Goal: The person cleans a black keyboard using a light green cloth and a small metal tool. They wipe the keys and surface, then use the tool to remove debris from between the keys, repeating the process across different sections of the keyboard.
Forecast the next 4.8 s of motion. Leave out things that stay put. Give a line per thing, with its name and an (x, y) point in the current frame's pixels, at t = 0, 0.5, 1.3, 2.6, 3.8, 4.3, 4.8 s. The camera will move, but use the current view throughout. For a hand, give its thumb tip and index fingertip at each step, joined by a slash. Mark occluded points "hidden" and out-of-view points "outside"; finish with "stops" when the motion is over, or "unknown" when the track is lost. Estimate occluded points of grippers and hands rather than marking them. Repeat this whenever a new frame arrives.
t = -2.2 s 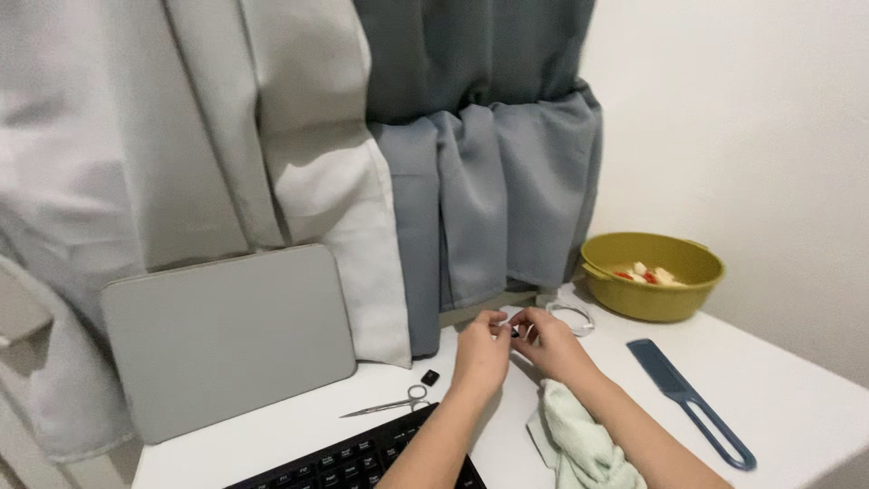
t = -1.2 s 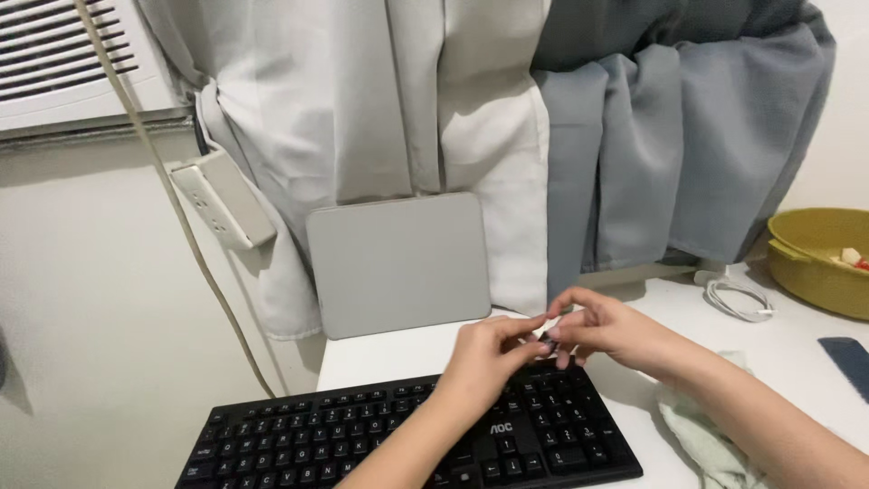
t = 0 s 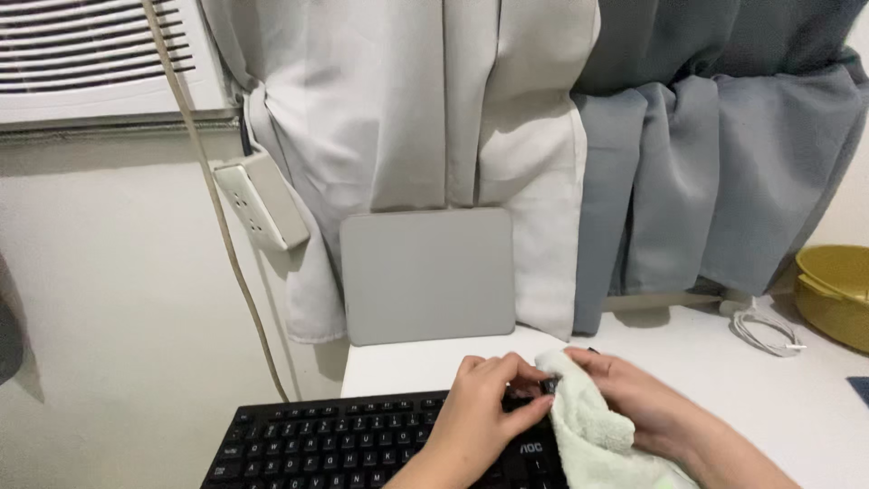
right hand: (565, 375)/(542, 372) (554, 395)/(535, 393) (565, 386)/(543, 393) (564, 389)/(543, 385) (561, 379)/(545, 389) stops

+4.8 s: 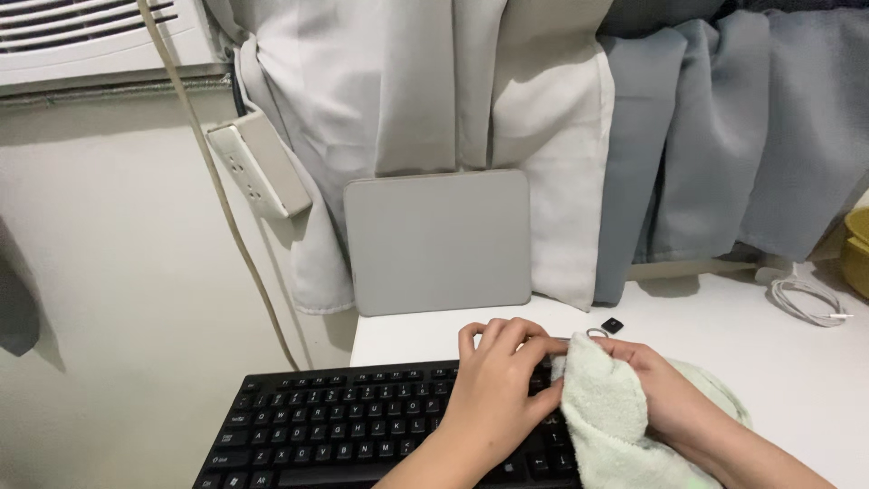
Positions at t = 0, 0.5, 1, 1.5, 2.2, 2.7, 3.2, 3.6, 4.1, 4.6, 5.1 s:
black keycap: hidden hidden hidden hidden (558, 338) hidden hidden hidden hidden (600, 377) (631, 384)
light green cloth: (614, 421) (607, 430) (606, 433) (616, 433) (634, 415) (617, 426) (625, 431) (623, 436) (638, 434) (830, 413) outside
left hand: (566, 387)/(561, 353) (558, 376)/(553, 353) (556, 384)/(555, 351) (559, 372)/(555, 353) (564, 361)/(540, 340) (568, 403)/(560, 374) (584, 412)/(562, 378) (564, 405)/(565, 363) (582, 398)/(572, 367) (601, 395)/(586, 372) (629, 404)/(609, 380)
right hand: (581, 356)/(567, 368) (584, 362)/(565, 363) (580, 360)/(566, 361) (589, 340)/(569, 353) (619, 327)/(592, 326) (581, 368)/(574, 325) (577, 377)/(564, 327) (580, 370)/(567, 330) (607, 334)/(576, 344) (814, 273)/(832, 284) (656, 391)/(643, 363)

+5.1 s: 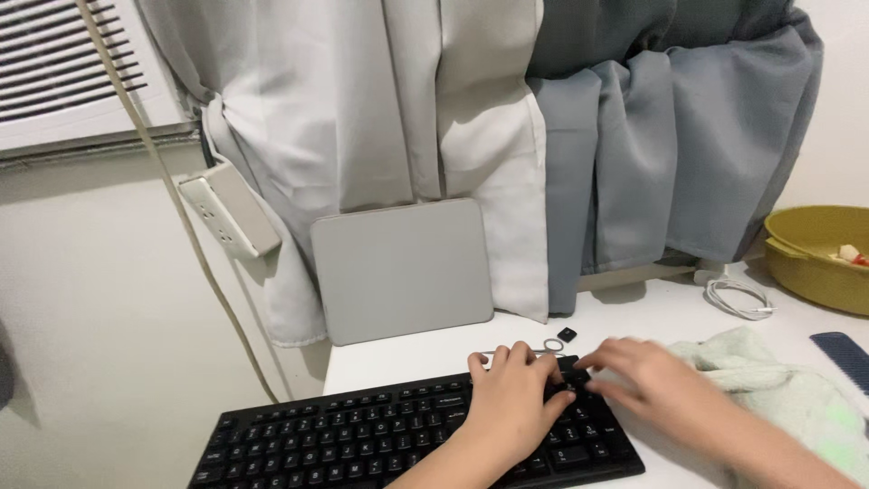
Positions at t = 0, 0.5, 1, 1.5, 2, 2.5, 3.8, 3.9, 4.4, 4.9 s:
light green cloth: (774, 401) (774, 401) (774, 401) (774, 401) (774, 401) (774, 401) (774, 401) (774, 401) (617, 415) (634, 424)
left hand: (569, 400)/(553, 381) (576, 403)/(558, 379) (569, 402)/(559, 388) (547, 416)/(561, 389) (563, 410)/(567, 380) (563, 414)/(562, 388) (493, 412)/(500, 381) (492, 414)/(499, 382) (504, 422)/(506, 389) (533, 466)/(508, 387)
right hand: (594, 387)/(584, 362) (578, 390)/(581, 378) (578, 398)/(582, 387) (628, 432)/(581, 377) (615, 423)/(587, 384) (611, 413)/(580, 375) (576, 431)/(561, 388) (617, 395)/(616, 354) (608, 418)/(588, 382) (587, 473)/(576, 424)

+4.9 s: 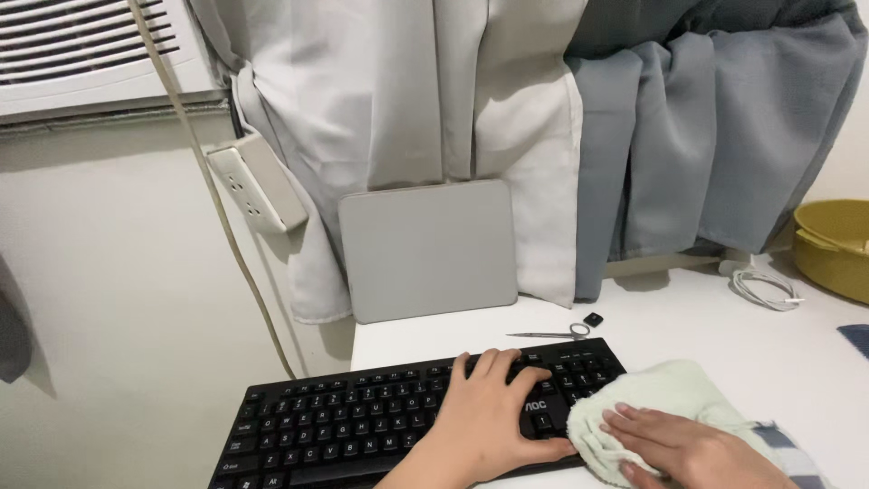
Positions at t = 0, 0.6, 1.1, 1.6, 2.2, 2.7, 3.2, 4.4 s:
light green cloth: (672, 414) (664, 401) (682, 406) (668, 402) (679, 403) (691, 406) (674, 396) (694, 404)
left hand: (568, 454)/(538, 375) (574, 458)/(529, 368) (576, 456)/(529, 366) (575, 452)/(520, 359) (576, 452)/(519, 364) (576, 450)/(522, 359) (572, 449)/(518, 357) (570, 438)/(515, 353)
right hand: (617, 462)/(604, 413) (593, 431)/(582, 393) (584, 436)/(591, 400) (587, 446)/(573, 395) (605, 422)/(587, 374) (599, 372)/(605, 370) (597, 395)/(586, 360) (612, 403)/(609, 363)

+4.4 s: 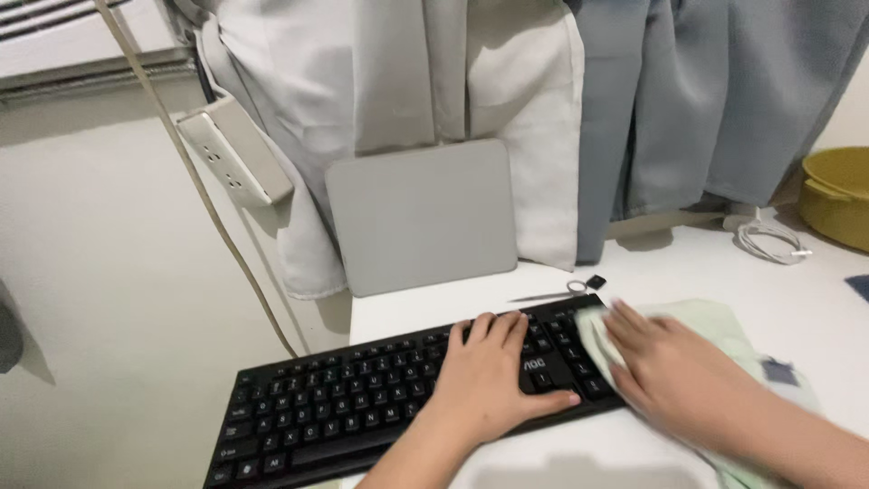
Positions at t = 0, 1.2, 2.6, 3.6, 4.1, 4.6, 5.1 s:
light green cloth: (699, 367) (673, 360) (630, 352) (637, 357) (624, 357) (640, 358) (625, 348)
left hand: (573, 406)/(514, 323) (574, 408)/(513, 324) (478, 338)/(471, 325) (481, 338)/(476, 325) (475, 350)/(474, 325) (482, 339)/(476, 327) (483, 341)/(479, 327)
right hand: (613, 369)/(609, 329) (589, 393)/(579, 346) (546, 371)/(522, 330) (540, 334)/(544, 309) (529, 354)/(529, 334) (550, 377)/(545, 335) (520, 332)/(518, 303)

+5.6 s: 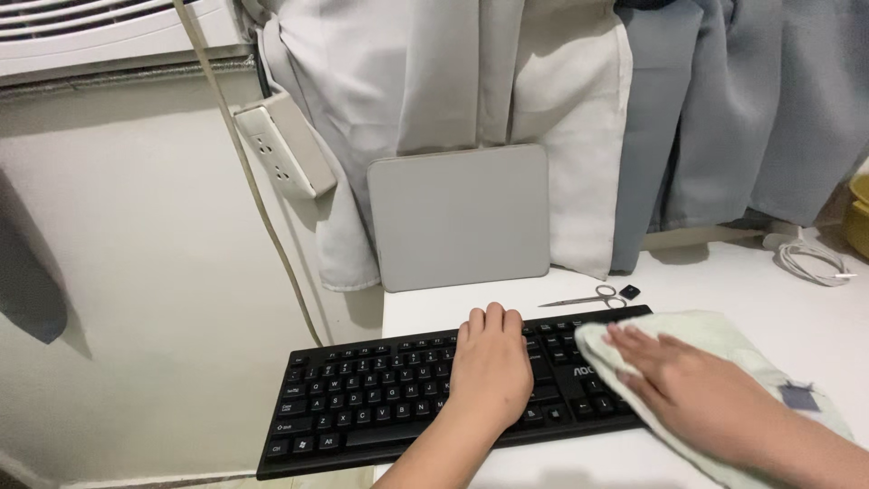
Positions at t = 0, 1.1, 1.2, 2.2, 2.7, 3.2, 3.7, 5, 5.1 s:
light green cloth: (706, 374) (679, 371) (674, 375) (726, 394) (758, 405) (750, 392) (848, 289) (767, 326) (767, 326)
small metal scissors: (591, 299) (591, 299) (591, 299) (591, 299) (591, 299) (591, 299) (591, 299) (575, 287) (571, 285)
black keyboard: (478, 384) (478, 384) (478, 384) (478, 384) (478, 384) (515, 374) (524, 379) (523, 386) (523, 386)
left hand: (521, 343)/(514, 328) (520, 344)/(514, 329) (522, 341)/(516, 330) (523, 341)/(515, 330) (518, 333)/(515, 320) (481, 375)/(454, 322) (486, 385)/(461, 329) (506, 394)/(475, 334) (507, 394)/(477, 333)
right hand: (623, 373)/(608, 337) (569, 353)/(557, 319) (577, 344)/(569, 314) (637, 398)/(631, 357) (654, 414)/(639, 357) (710, 392)/(698, 354) (779, 259)/(792, 232) (568, 289)/(571, 286) (565, 283)/(568, 279)

